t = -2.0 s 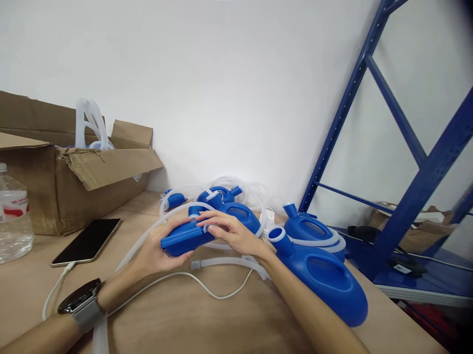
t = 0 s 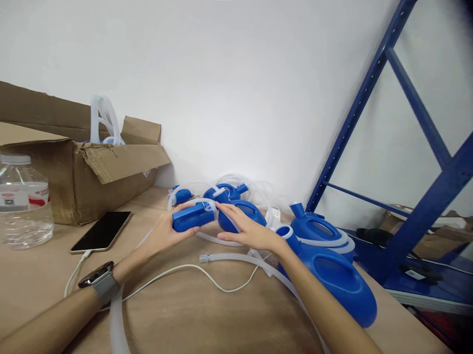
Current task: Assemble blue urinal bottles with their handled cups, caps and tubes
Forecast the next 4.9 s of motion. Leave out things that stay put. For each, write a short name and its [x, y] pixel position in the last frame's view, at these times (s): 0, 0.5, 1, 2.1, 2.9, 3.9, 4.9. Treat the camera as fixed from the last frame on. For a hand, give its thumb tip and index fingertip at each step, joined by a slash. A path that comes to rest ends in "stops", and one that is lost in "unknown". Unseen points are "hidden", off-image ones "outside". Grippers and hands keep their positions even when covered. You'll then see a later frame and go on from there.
small blue handled cup: [194, 216] [199, 234] [195, 237] [194, 217] [198, 223] [198, 219] [202, 228]
translucent tube with cap: [117, 320] [117, 314] [106, 318] [104, 320] [104, 321] [106, 318] [110, 315]
left hand: [198, 226]/[196, 206] [202, 229]/[189, 200] [191, 240]/[192, 196] [188, 208]/[184, 199] [192, 212]/[196, 209] [187, 220]/[192, 209] [186, 236]/[193, 213]
right hand: [219, 238]/[213, 205] [209, 262]/[206, 257] [207, 256]/[208, 253] [232, 227]/[236, 233] [229, 219]/[225, 209] [235, 217]/[227, 211] [233, 231]/[228, 222]

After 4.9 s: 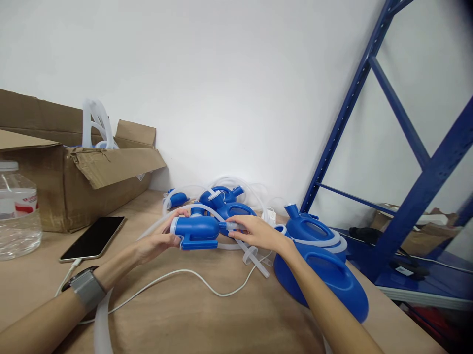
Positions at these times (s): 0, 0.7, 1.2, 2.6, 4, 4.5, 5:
small blue handled cup: [197, 231] [192, 230] hidden [190, 226] [187, 226] [186, 224] [185, 222]
translucent tube with cap: [102, 323] [101, 323] [104, 330] [103, 328] [109, 339] stops
left hand: [181, 239]/[189, 216] [187, 216]/[194, 216] unknown
right hand: [229, 233]/[224, 225] [222, 231]/[225, 230] [215, 230]/[220, 231] [215, 233]/[217, 232] [221, 226]/[219, 227] [214, 226]/[210, 217] [213, 218]/[207, 224]

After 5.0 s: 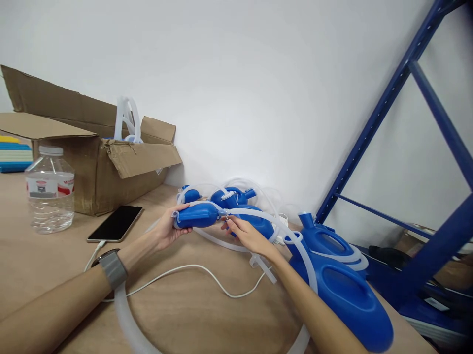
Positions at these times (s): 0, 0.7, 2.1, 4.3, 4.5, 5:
small blue handled cup: [200, 219] [199, 216] [200, 219] [216, 231] stops
translucent tube with cap: [126, 320] [125, 323] [127, 326] [145, 198] [154, 207] [168, 214]
blue urinal bottle: [346, 297] [346, 297] [346, 297] [346, 297] [340, 293] [334, 294]
right hand: [227, 217]/[220, 222] [224, 219]/[228, 232] [221, 225]/[228, 234] unknown

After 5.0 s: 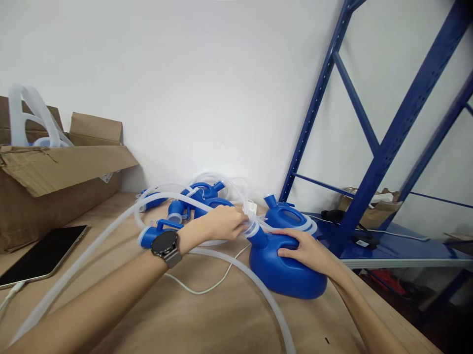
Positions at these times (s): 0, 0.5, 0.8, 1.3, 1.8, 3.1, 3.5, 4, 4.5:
translucent tube with cap: [111, 228] [114, 229] [124, 222] [115, 227] [116, 227] [108, 238] [105, 239] [104, 236] [104, 234]
blue urinal bottle: [288, 263] [286, 263] [285, 266] [287, 279] [286, 280] [283, 273] stops
left hand: [245, 226]/[243, 227] [250, 236]/[248, 230] [249, 237]/[247, 229] [259, 236]/[244, 220] [256, 231]/[248, 225] [253, 239]/[255, 229] [254, 238]/[255, 235] [251, 237]/[258, 236] [252, 238]/[257, 238]
right hand: [276, 249]/[270, 231] [273, 251]/[267, 232] [272, 252]/[267, 232] [265, 250]/[265, 236] [264, 250]/[263, 234] [262, 234]/[257, 235] [262, 242]/[258, 246] [261, 242]/[259, 245] [257, 237]/[257, 243]

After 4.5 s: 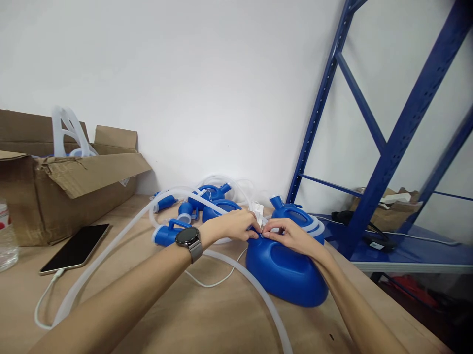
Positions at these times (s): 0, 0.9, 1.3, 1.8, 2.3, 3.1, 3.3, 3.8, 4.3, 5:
small blue handled cup: [169, 235] [169, 235] [169, 235] [169, 235] [169, 235] [160, 202] [136, 171] [171, 202] [156, 195] [133, 185]
translucent tube with cap: [127, 228] [126, 228] [125, 227] [123, 228] [130, 222] [215, 199] [224, 155] [202, 167] [200, 163] [213, 174]
blue urinal bottle: [285, 269] [286, 271] [287, 270] [286, 271] [287, 269] [311, 247] [322, 234] [210, 195] [168, 187] [162, 207]
left hand: [256, 236]/[261, 236] [256, 235]/[261, 236] [255, 235]/[262, 236] [251, 234]/[260, 225] unknown
right hand: [261, 234]/[261, 240] [259, 234]/[269, 235] [258, 234]/[269, 234] [257, 234]/[270, 235] [263, 235]/[268, 231] [317, 217]/[316, 214] [335, 204]/[326, 202] [193, 195]/[203, 171] [140, 191]/[152, 175] [163, 183]/[143, 189]

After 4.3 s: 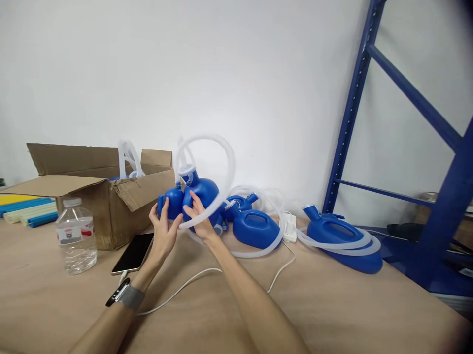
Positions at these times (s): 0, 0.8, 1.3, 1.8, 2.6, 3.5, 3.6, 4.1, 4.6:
small blue handled cup: [195, 209] [176, 199] [147, 190] [162, 204] [172, 204] [166, 211] stops
translucent tube with cap: [231, 177] [244, 187] [176, 169] [198, 191] [204, 209] [200, 215] stops
blue urinal bottle: [202, 201] [198, 219] [169, 206] [170, 229] [181, 224] [176, 235] stops
blue urinal bottle with capped tube: [256, 228] [256, 228] [254, 228] [293, 200] [321, 255] [409, 306] [429, 313] [425, 315] [446, 326]
small blue handled cup: [229, 225] [229, 225] [229, 225] [229, 225] [229, 225] [229, 228] [230, 227] [233, 233] [229, 240]
right hand: [183, 205]/[189, 190] [201, 198]/[185, 203] [253, 222]/[255, 210] [303, 187]/[308, 186] [312, 224]/[303, 220] [400, 260]/[382, 257] [417, 266]/[399, 259] [411, 272]/[391, 245] [231, 261]/[231, 243]

